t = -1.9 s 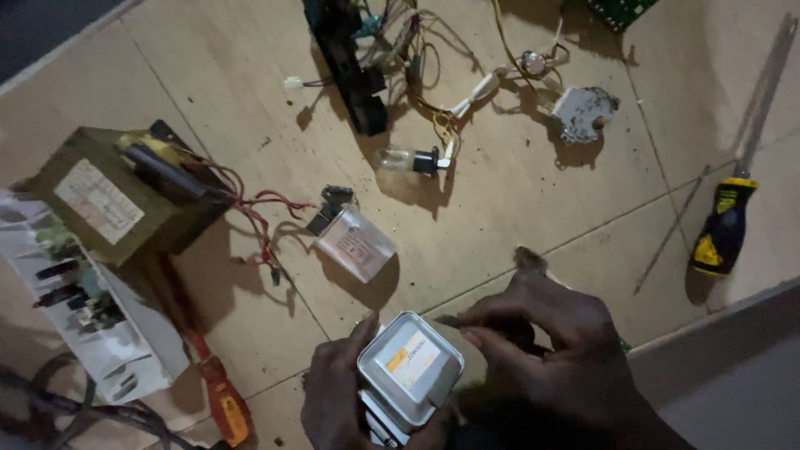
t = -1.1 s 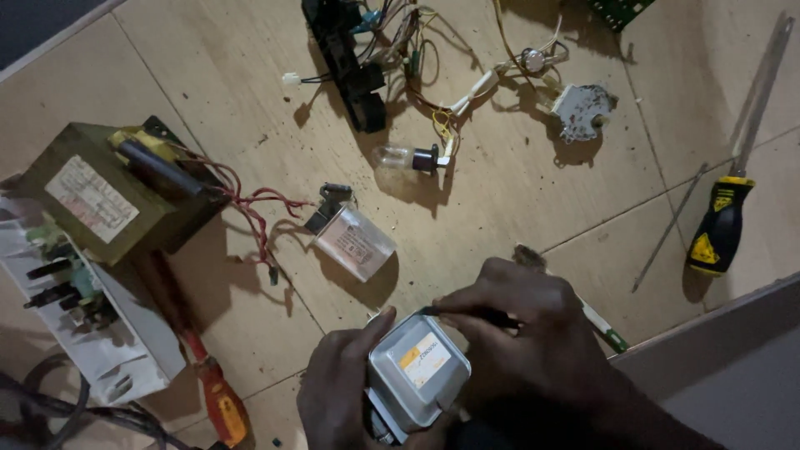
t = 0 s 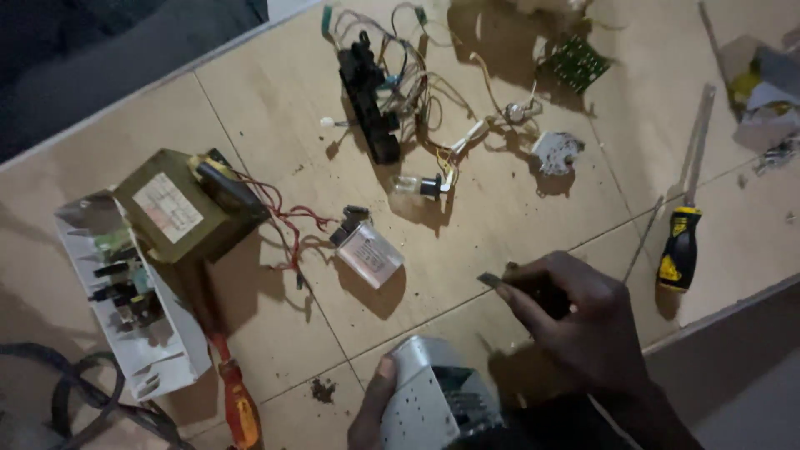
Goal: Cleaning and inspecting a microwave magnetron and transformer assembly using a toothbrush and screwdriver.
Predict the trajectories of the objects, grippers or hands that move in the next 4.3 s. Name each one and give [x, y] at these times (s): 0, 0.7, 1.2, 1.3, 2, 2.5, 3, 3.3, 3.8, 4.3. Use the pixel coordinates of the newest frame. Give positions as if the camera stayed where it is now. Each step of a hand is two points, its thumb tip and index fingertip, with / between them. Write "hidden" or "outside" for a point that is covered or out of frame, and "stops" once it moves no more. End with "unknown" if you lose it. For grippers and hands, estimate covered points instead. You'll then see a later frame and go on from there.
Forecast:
silver metal magnetron: [431, 397] [379, 368] [369, 382] [373, 385] [388, 364] [393, 351] [447, 343] [684, 242] [757, 49] [754, 83]
flat dark metal blade: [491, 281] [488, 350] [455, 332] [455, 333] [458, 322] [471, 303] [555, 298] hidden hidden hidden
left hand: [383, 381]/[409, 369] [364, 400]/[341, 354] [328, 381]/[324, 357] [328, 377]/[331, 361] [351, 352]/[351, 353] [351, 357]/[353, 350] [414, 340]/[398, 320] [610, 255]/[579, 232] [662, 126]/[662, 120] [651, 154]/[655, 144]
right hand: [501, 293]/[514, 276] [503, 371]/[493, 347] [425, 381]/[436, 367] [415, 381]/[430, 366] [424, 358]/[445, 352] [428, 344]/[451, 336] [502, 348]/[519, 331] [724, 249]/[735, 216] [735, 133]/[755, 105] [754, 150]/[768, 124]

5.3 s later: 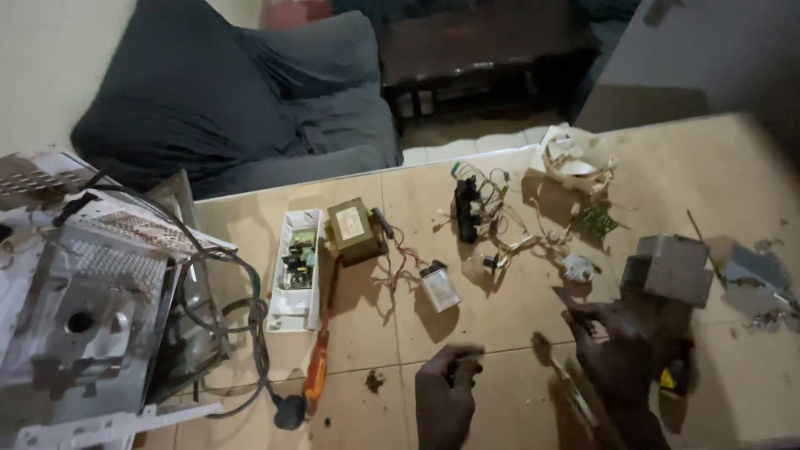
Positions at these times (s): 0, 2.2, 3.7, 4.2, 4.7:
silver metal magnetron: [669, 270] hidden [657, 254] [774, 137] [767, 150]
flat dark metal blade: [566, 299] hidden [574, 281] stops

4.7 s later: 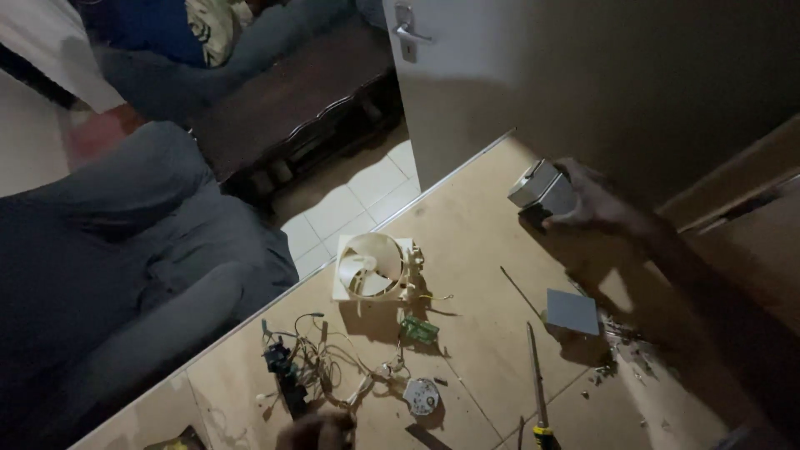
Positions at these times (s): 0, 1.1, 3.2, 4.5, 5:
silver metal magnetron: [544, 191] [527, 235] stops
cream plastic cooling fan: [375, 266] [452, 233] [408, 346] stops
gray metal lamp cover: [572, 312] [572, 312] [553, 344] outside outside
left hand: [330, 412]/[328, 406] [408, 203]/[427, 230] unknown
right hand: [544, 231]/[555, 166] [478, 258]/[483, 249] [533, 413]/[543, 344] outside outside

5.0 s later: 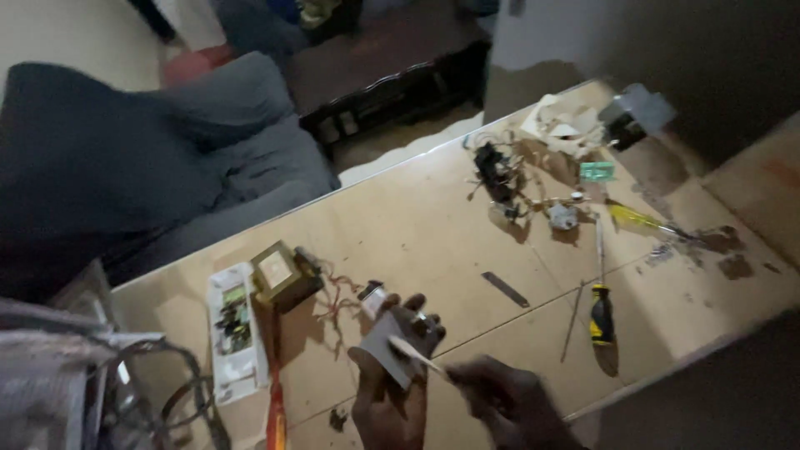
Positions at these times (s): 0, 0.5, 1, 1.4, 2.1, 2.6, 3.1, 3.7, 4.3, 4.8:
green and white toothbrush: [431, 365] [440, 426] [399, 370] [436, 425] [422, 392] [402, 337] [453, 349] [439, 340] [452, 340] [531, 288]
gray metal lamp cover: [395, 346] [372, 357] [393, 326] [360, 354] [370, 340] [385, 342] [380, 324] [404, 339] [401, 351] [401, 365]
left hand: [345, 342]/[383, 300] [353, 315]/[395, 279] [346, 318]/[392, 282] [327, 332]/[358, 296] [317, 325]/[368, 279] [340, 324]/[387, 298] [347, 327]/[371, 313] [366, 320]/[381, 331] [371, 332]/[382, 328] [362, 341]/[401, 311]
right hand: [478, 396]/[462, 377] [485, 412]/[469, 401] [441, 402]/[430, 382] [472, 445]/[467, 433] [455, 400]/[463, 391] [441, 362]/[439, 354] [482, 379]/[485, 378] [463, 368]/[466, 362] [468, 355]/[468, 348] [540, 317]/[539, 309]

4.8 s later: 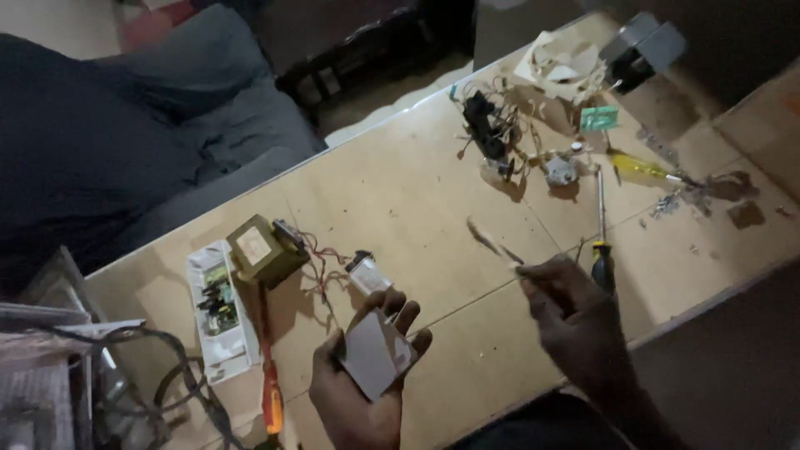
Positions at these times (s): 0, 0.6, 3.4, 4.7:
green and white toothbrush: [510, 259] [451, 357] [506, 308] hidden
gray metal lamp cover: [378, 354] [384, 364] hidden [400, 216]
small light bulb in black socket: [498, 169] [498, 169] [498, 169] [422, 47]
left hand: [331, 335]/[372, 298] [349, 325]/[377, 330] unknown
right hand: [522, 290]/[520, 281] [484, 380]/[482, 365] [520, 332]/[519, 321] [482, 177]/[480, 161]

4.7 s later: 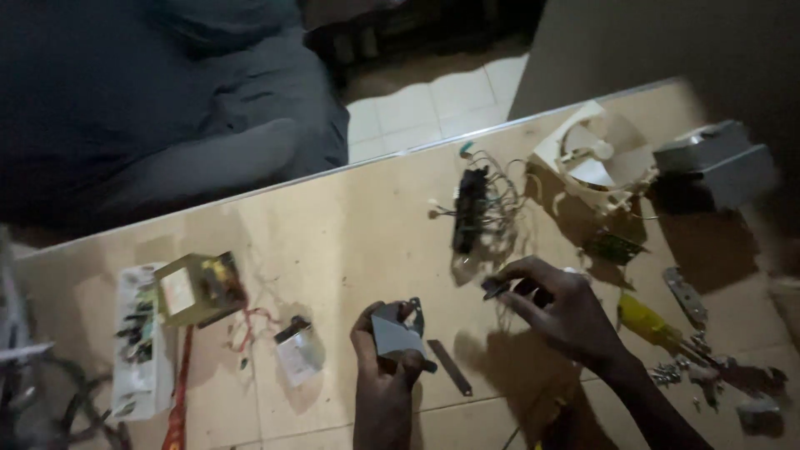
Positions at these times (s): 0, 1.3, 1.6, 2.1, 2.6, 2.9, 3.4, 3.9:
gray metal lamp cover: [398, 334] [478, 333] [492, 321] [463, 330] [463, 317] [468, 327] [471, 348] [489, 342]
small light bulb in black socket: [488, 286] [460, 271] [468, 269] [472, 276] [466, 278] [466, 279] [465, 293] [469, 316]
left hand: [413, 352]/[383, 308] [500, 347]/[456, 309] [476, 313]/[460, 296] [424, 306]/[451, 309] [431, 296]/[446, 298] [442, 304]/[449, 307] [456, 323]/[443, 330] [470, 336]/[467, 309]
right hand: [505, 298]/[508, 274] [483, 302]/[489, 280] [489, 300]/[497, 277] [485, 301]/[485, 275] [487, 308]/[478, 286] [483, 308]/[477, 287] [503, 304]/[492, 282] [531, 347]/[521, 333]

